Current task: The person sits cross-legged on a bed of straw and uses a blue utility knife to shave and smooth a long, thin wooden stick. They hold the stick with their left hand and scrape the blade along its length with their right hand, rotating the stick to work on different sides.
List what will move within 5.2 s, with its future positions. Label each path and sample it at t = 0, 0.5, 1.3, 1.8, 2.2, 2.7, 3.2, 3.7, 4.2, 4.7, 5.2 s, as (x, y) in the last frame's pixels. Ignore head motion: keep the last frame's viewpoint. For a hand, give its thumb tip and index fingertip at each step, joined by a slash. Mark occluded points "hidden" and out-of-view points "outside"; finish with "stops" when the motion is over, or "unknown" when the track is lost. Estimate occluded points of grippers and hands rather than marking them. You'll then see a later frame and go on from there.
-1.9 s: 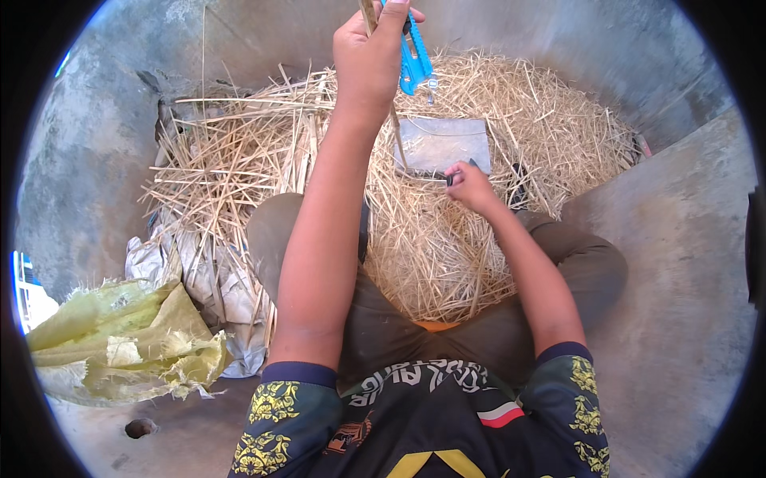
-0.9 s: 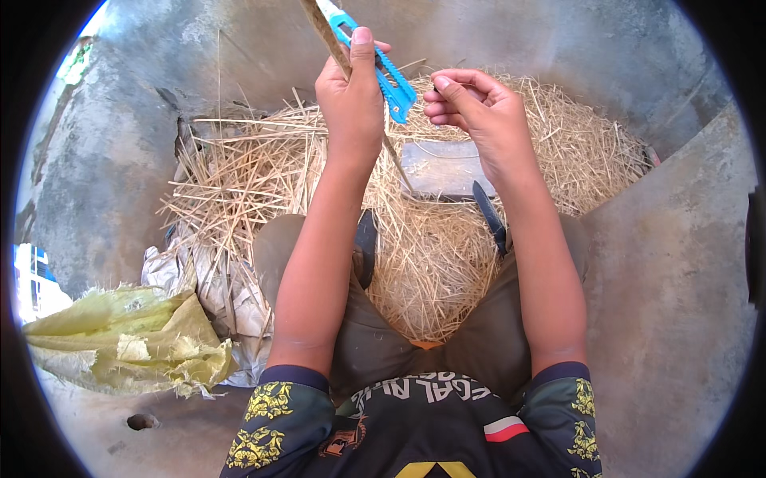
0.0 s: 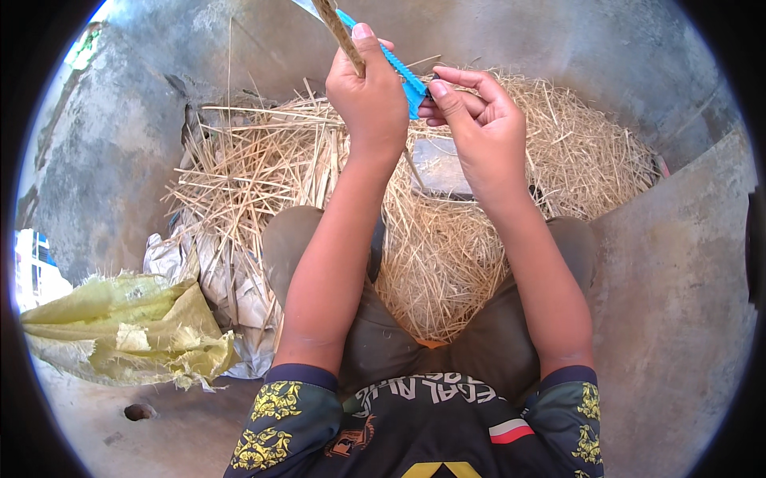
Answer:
long thin wooden stick: (356, 60) (340, 62) (376, 55) (373, 60) (327, 71) (341, 71) (341, 60) (340, 56) (407, 111) (334, 58) (356, 55)
blue utility knife: (390, 62) (370, 60) (413, 65) (473, 88) (451, 146) (457, 174) (435, 173) (430, 165) (438, 161) (460, 187) (449, 184)
small black end cap: (429, 91) (411, 93) (432, 119) hidden hidden hidden hidden hidden hidden hidden hidden
left hand: (362, 28)/(391, 55) (342, 31)/(372, 54) (399, 27)/(424, 53) (385, 27)/(406, 55) (333, 40)/(361, 84) (358, 35)/(375, 84) (368, 30)/(373, 75) (375, 32)/(377, 71) (384, 27)/(381, 71) (371, 32)/(363, 73) (397, 35)/(386, 76)
right hand: (438, 86)/(437, 74) (409, 110)/(413, 78) (465, 89)/(441, 93) (478, 100)/(469, 114) (445, 155)/(453, 162) (456, 175)/(442, 195) (435, 171)/(430, 186) (438, 175)/(432, 190) (438, 162)/(431, 180) (461, 184)/(455, 198) (448, 180)/(446, 199)

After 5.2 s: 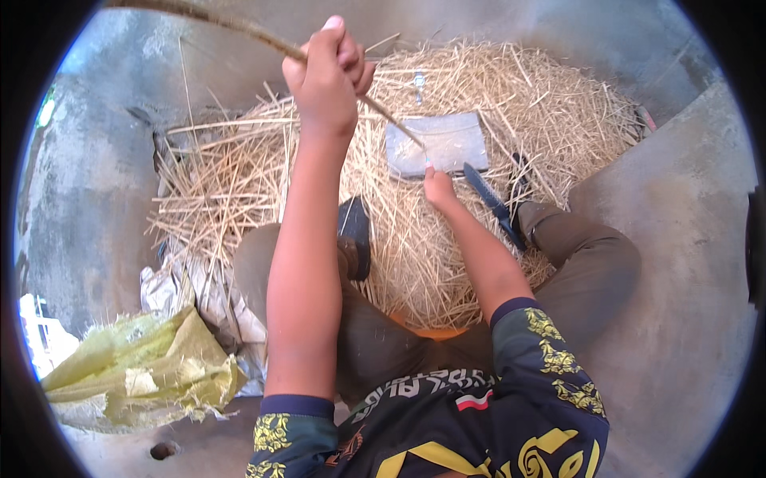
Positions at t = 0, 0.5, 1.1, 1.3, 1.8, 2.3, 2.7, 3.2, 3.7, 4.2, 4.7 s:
long thin wooden stick: (293, 53) (295, 47) (265, 73) (239, 90) (290, 113) (289, 112) (283, 112) (265, 115) (256, 117) stops
blue utility knife: (429, 165) (427, 165) (439, 122) (439, 171) (445, 177) (447, 172) (445, 174) (451, 169) (459, 180) (463, 226) (465, 226)
grey rectangular block: (437, 145) (437, 145) (437, 145) (437, 145) (437, 145) (436, 144) (434, 144) (433, 144) (442, 154) (446, 191) (447, 190)
left hand: (334, 21)/(330, 67) (331, 17)/(331, 63) (290, 36)/(300, 73) (264, 53)/(280, 83) (218, 79)/(235, 103) (214, 77)/(231, 102) (202, 79)/(221, 105) (178, 89)/(202, 115) (160, 97)/(185, 124) unknown
right hand: (427, 161)/(428, 181) (426, 165)/(425, 181) (435, 132)/(443, 133) (430, 158)/(430, 165) (431, 159)/(436, 167) (437, 150)/(441, 161) (435, 153)/(442, 162) (446, 148)/(445, 157) (452, 159)/(452, 171) (455, 199)/(454, 213) (454, 203)/(455, 216)

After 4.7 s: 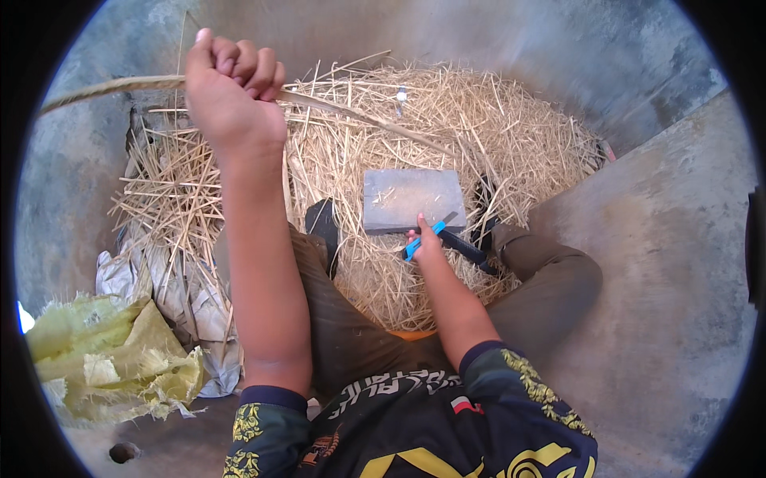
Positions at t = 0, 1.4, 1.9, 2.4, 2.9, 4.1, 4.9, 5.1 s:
long thin wooden stick: (287, 96) (232, 109) (235, 114) (244, 112) (251, 115) (234, 127) (243, 124) (244, 121)
blue utility knife: (427, 237) (426, 193) (402, 170) (415, 168) (416, 156) (394, 170) (397, 147) (392, 170)
grey rectangular block: (414, 201) (408, 198) (408, 203) (405, 202) (403, 202) (401, 203) (391, 190) (391, 190)
left hand: (208, 35)/(220, 71) (145, 80)/(159, 101) (153, 69)/(167, 100) (169, 60)/(182, 88) (168, 65)/(182, 92) (153, 83)/(161, 122) (166, 73)/(171, 114) (169, 71)/(171, 112)
right hand: (419, 214)/(418, 227) (430, 199)/(437, 190) (407, 177)/(410, 175) (417, 175)/(415, 165) (415, 160)/(416, 159) (392, 175)/(402, 178) (400, 152)/(401, 145) (391, 174)/(398, 173)

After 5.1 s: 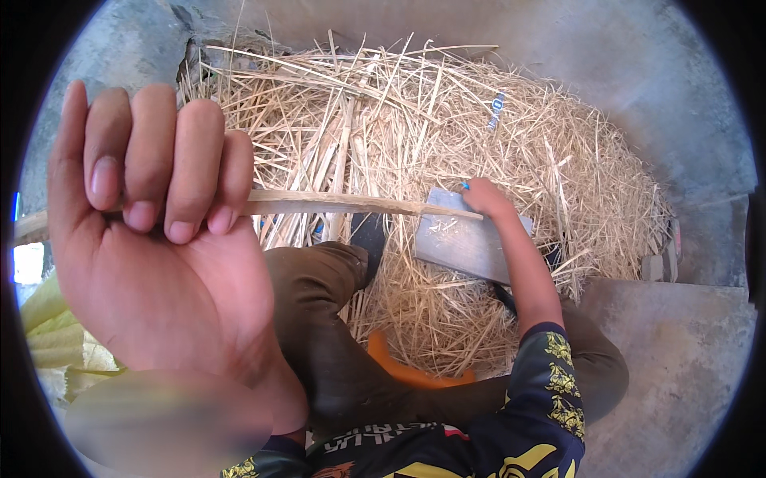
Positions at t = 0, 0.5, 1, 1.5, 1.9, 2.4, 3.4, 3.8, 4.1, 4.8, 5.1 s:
long thin wooden stick: (259, 202) (240, 201) (265, 212) (262, 214) (284, 205) (367, 166) (429, 118) (425, 113) (398, 115) (409, 150) (431, 135)
blue utility knife: (466, 185) (452, 185) (472, 175) (489, 203) (508, 218) (572, 243) (542, 261) (519, 253) (520, 254) (526, 251) (519, 257)
grey rectangular block: (464, 237) (459, 237) (470, 238) (470, 238) (470, 238) (470, 238) (470, 238) (468, 241) (461, 243) (463, 261) (467, 263)
left hand: (89, 101)/(98, 209) (84, 119)/(85, 209) (98, 102)/(98, 208) (120, 48)/(117, 152) (142, 17)/(153, 115) outside/(360, 103) (466, 99)/(461, 125) (421, 180)/(419, 187) (404, 189)/(400, 194) (413, 215)/(403, 222) (422, 212)/(412, 221)
right hand: (464, 191)/(471, 190) (454, 191)/(460, 194) (464, 177)/(473, 183) (486, 205)/(488, 198) (491, 222)/(491, 211) (562, 239)/(561, 242) (530, 261)/(529, 266) (513, 238)/(513, 242) (517, 237)/(515, 239) (515, 251)/(516, 255) (514, 255)/(516, 253)

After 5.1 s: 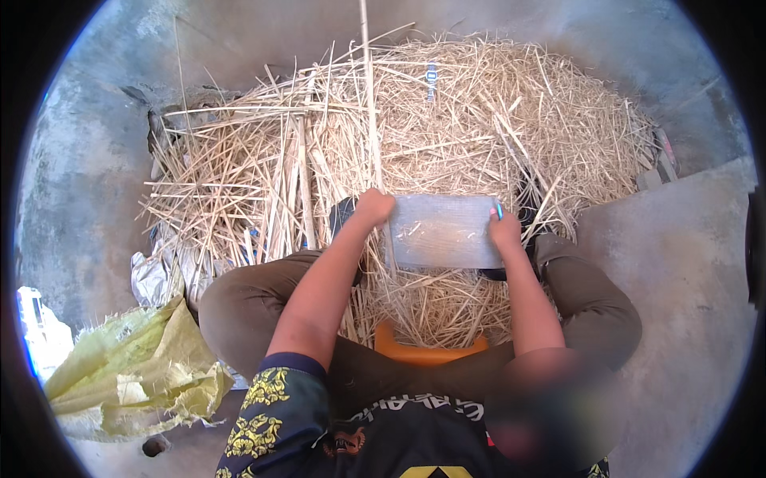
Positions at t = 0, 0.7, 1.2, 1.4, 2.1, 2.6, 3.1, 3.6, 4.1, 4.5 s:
long thin wooden stick: (372, 125) (282, 149) (338, 149) (333, 156) (283, 201) (312, 228) (326, 251) (350, 272) (319, 210) (285, 171)
blue utility knife: (499, 212) (480, 247) (454, 223) (439, 229) (425, 240) (436, 238) (441, 244) (446, 250) (449, 248) (444, 238)
left hand: (387, 198)/(382, 209) (374, 147)/(391, 173) (410, 171)/(423, 191) (409, 169)/(421, 187) (318, 220)/(360, 236) (343, 235)/(375, 255) (349, 264)/(384, 270) (388, 294)/(409, 290) (356, 223)/(385, 249) (301, 175)/(349, 202)
right hand: (492, 211)/(495, 208) (440, 242)/(461, 206) (420, 226)/(433, 216) (419, 228)/(424, 221) (415, 242)/(420, 261) (430, 241)/(433, 252) (434, 247)/(436, 257) (442, 255)/(445, 261) (439, 246)/(439, 257) (439, 233)/(451, 231)

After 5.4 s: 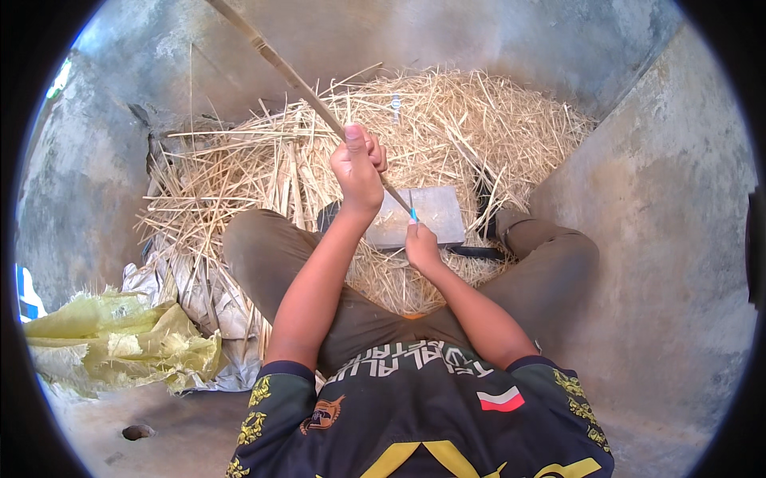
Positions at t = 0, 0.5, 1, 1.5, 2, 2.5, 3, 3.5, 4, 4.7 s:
long thin wooden stick: (330, 122) (325, 124) (332, 128) (316, 133) (334, 135) (322, 127) (354, 125) (347, 127) (341, 118) (322, 120)
blue utility knife: (414, 217) (416, 223) (417, 225) (397, 208) (403, 209) (399, 213) (413, 217) (407, 221) (418, 229) (404, 217)
left hand: (343, 127)/(363, 155) (339, 131)/(360, 159) (345, 135)/(366, 161) (329, 136)/(353, 160) (347, 139)/(368, 166) (332, 135)/(357, 164) (356, 131)/(373, 172) (350, 130)/(365, 173) (346, 125)/(363, 167) (326, 124)/(350, 164)

